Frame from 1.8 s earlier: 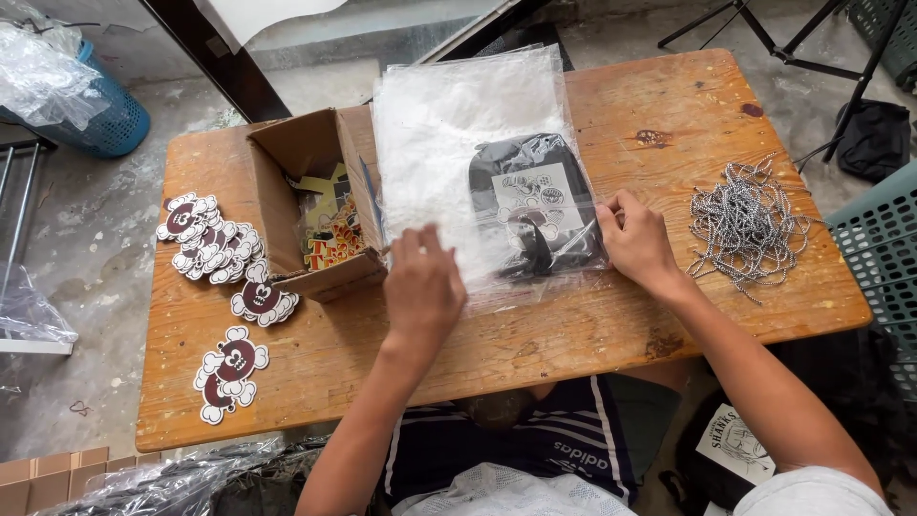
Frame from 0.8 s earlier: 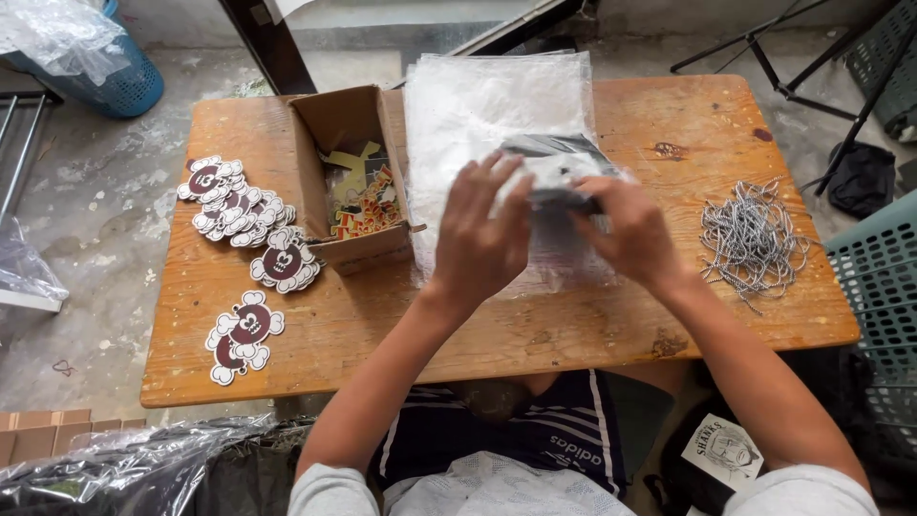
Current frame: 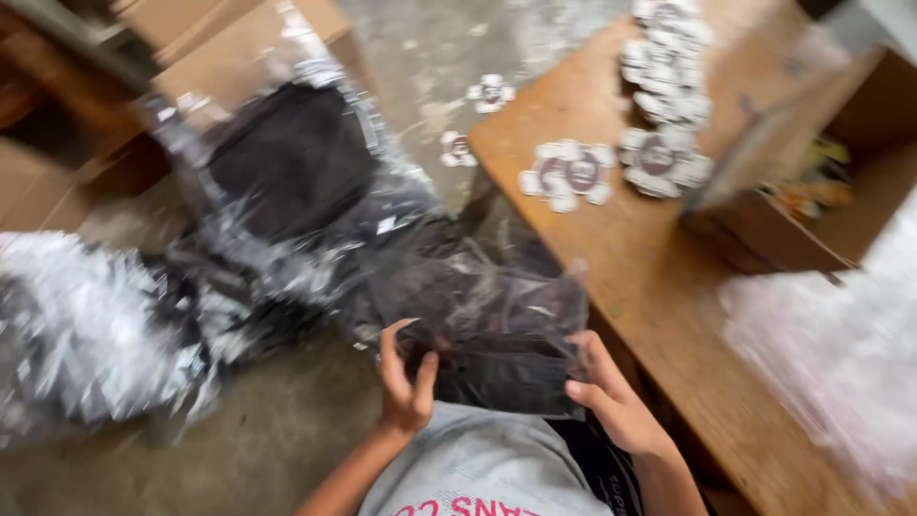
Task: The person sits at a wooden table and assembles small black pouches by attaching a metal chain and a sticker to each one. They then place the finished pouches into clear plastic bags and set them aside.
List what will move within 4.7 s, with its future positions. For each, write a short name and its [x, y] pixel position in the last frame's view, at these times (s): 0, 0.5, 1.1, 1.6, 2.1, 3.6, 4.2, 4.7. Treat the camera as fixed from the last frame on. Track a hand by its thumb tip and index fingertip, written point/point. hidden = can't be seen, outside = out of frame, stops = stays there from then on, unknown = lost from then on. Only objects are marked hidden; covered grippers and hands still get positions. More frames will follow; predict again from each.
black pouch wrapped in clear plastic: [490, 351] [388, 288] [403, 294] stops
black pouch with Shanks label: outside outside outside outside outside [899, 421] [915, 385] [892, 376]
left hand: [430, 351]/[420, 326] [319, 302]/[310, 298] [327, 305]/[315, 300] [640, 452]/[638, 460] outside outside outside outside
right hand: [570, 384]/[559, 351] [419, 231]/[425, 220] [469, 229]/[460, 223] [685, 482]/[682, 470] outside outside outside outside

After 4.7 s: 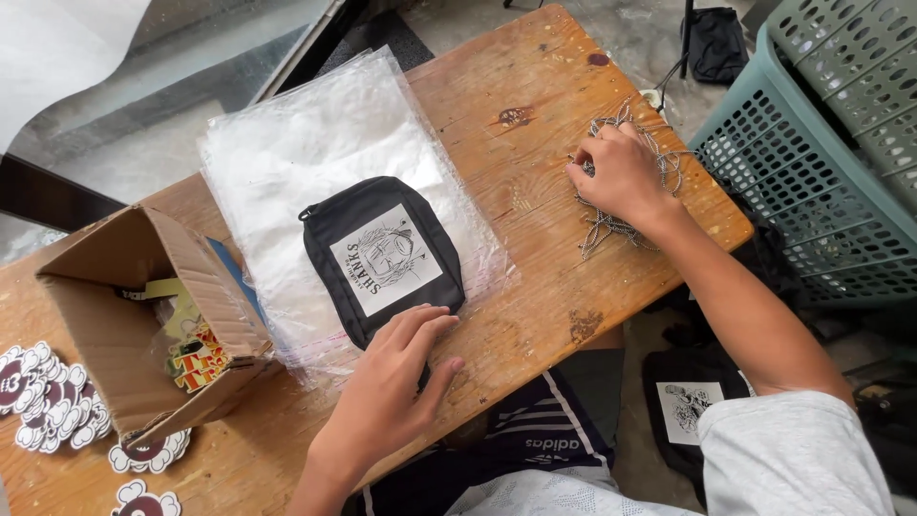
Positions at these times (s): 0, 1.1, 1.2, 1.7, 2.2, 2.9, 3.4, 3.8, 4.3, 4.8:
skull and crossbones tag: [143, 506] [143, 506] [143, 506] [143, 506] [148, 503] outside [339, 293] [354, 265] [352, 273] [356, 279]
metal ball chain: hidden [585, 117] hidden hidden hidden outside [370, 236] [368, 235] [358, 248] [355, 254]
left hand: [461, 360]/[456, 323] [393, 416]/[393, 383] [373, 431]/[373, 396] outside outside outside [335, 299]/[340, 329] [350, 270]/[353, 271] [349, 280]/[349, 273] [351, 285]/[354, 275]
right hand: [572, 166]/[582, 168] [615, 54]/[613, 58] [601, 56]/[616, 52] [277, 475]/[271, 469] outside/[118, 506] outside/[218, 512] [385, 235]/[359, 219] [378, 235]/[377, 233] [368, 248]/[370, 250] [362, 257]/[360, 256]

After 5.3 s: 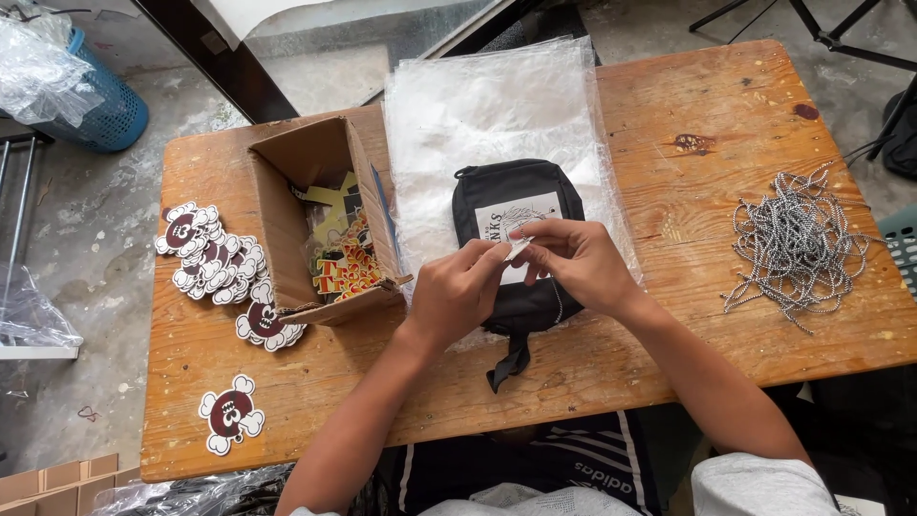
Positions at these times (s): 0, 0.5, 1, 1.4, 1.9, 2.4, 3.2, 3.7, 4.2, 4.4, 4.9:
skull and crossbones tag: [513, 252] [505, 272] [534, 325] [556, 364] [558, 347] [558, 371] [548, 367] [545, 339] [543, 325] [539, 324] [539, 310]
metal ball chain: [520, 241] [541, 237] [596, 303] [552, 330] [544, 308] [537, 327] [526, 320] [532, 302] [531, 289] [529, 287] [523, 275]
left hand: [498, 258]/[511, 255] [508, 270]/[521, 268] [478, 336]/[525, 307] [505, 338]/[527, 334] [512, 317]/[526, 308] [525, 319]/[504, 313] [523, 322]/[521, 328] [510, 285]/[511, 293] [525, 288]/[527, 277] [531, 291]/[534, 288] [514, 277]/[516, 271]
right hand: [524, 250]/[512, 237] [556, 221]/[547, 220] [591, 274]/[585, 276] [554, 319]/[556, 317] [550, 310]/[560, 309] [537, 331]/[559, 335] [527, 328]/[536, 332] [549, 286]/[540, 287] [535, 281]/[531, 257] [526, 282]/[527, 259] [536, 257]/[527, 250]

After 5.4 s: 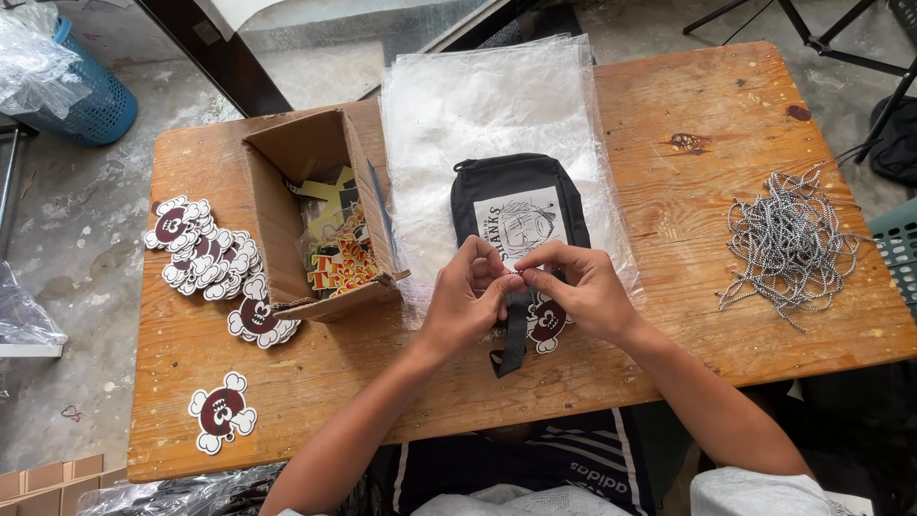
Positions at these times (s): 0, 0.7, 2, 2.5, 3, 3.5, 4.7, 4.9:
skull and crossbones tag: [547, 321] [550, 330] [539, 324] [541, 324] [538, 330] [534, 345] [543, 331] [543, 336]
metal ball chain: [523, 280] [526, 298] [525, 289] [529, 286] [523, 282] [520, 283] [525, 299] [526, 299]
left hand: [521, 278]/[505, 269] [528, 296]/[511, 285] [510, 285]/[511, 291] [527, 285]/[529, 281] [521, 283]/[525, 279] [519, 286]/[517, 284] [521, 288]/[526, 296] [523, 291]/[525, 301]
right hand: [521, 275]/[513, 269] [528, 296]/[522, 299] [539, 283]/[544, 287] [533, 283]/[526, 292] [528, 286]/[522, 281] [528, 284]/[525, 290] [528, 300]/[527, 301] [531, 300]/[529, 302]

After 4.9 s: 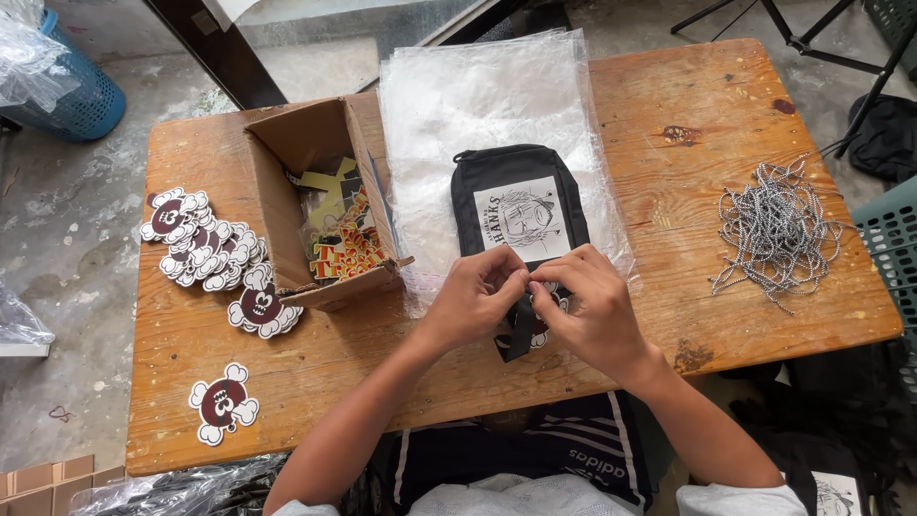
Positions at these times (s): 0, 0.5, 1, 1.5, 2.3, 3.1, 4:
black pouch with Shanks label: [519, 221] [519, 221] [519, 221] [519, 221] [519, 221] [524, 234] [638, 324]
skull and crossbones tag: [546, 315] [538, 319] [540, 316] [539, 316] [561, 298] [533, 254] [655, 350]
metal ball chain: [529, 280] [532, 275] [532, 275] [530, 272] [526, 288] [528, 294] [671, 384]
clear plastic bag: hidden hidden hidden hidden [485, 157] [485, 157] [497, 180]
left hand: [525, 273]/[527, 282] [520, 269]/[526, 277] [525, 272]/[529, 280] [524, 270]/[526, 275] [514, 278]/[503, 277] [516, 244]/[481, 223] [481, 275]/[482, 247]
right hand: [533, 280]/[532, 282] [542, 267]/[543, 278] [537, 275]/[537, 280] [543, 267]/[540, 269] [551, 274]/[537, 267] [538, 265]/[598, 245] [684, 348]/[686, 317]

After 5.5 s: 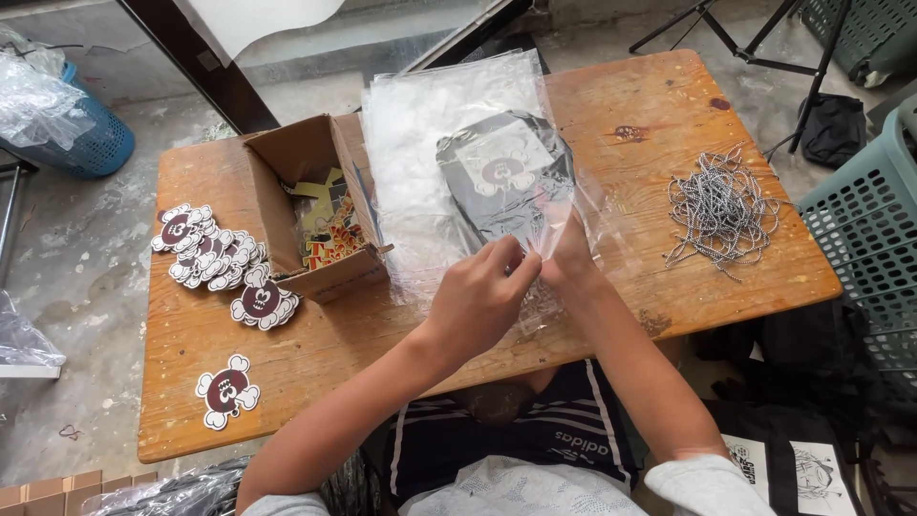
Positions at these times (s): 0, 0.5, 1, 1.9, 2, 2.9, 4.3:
skull and crossbones tag: [503, 172] [508, 174] [510, 177] [506, 195] stops
clear plastic bag: [494, 201] [489, 196] [488, 203] [471, 213] [469, 208] [469, 208] [490, 197]
left hand: [516, 267]/[528, 267] [438, 305]/[438, 274] [416, 303]/[423, 288] [484, 295]/[475, 249] [442, 280]/[429, 246] [370, 317]/[347, 279] [486, 317]/[492, 285]
right hand: [533, 203]/[523, 179] [548, 220]/[537, 194] [540, 271]/[562, 236] [502, 261]/[503, 214] [498, 254]/[505, 213] [304, 206]/[309, 205] [585, 309]/[587, 301]

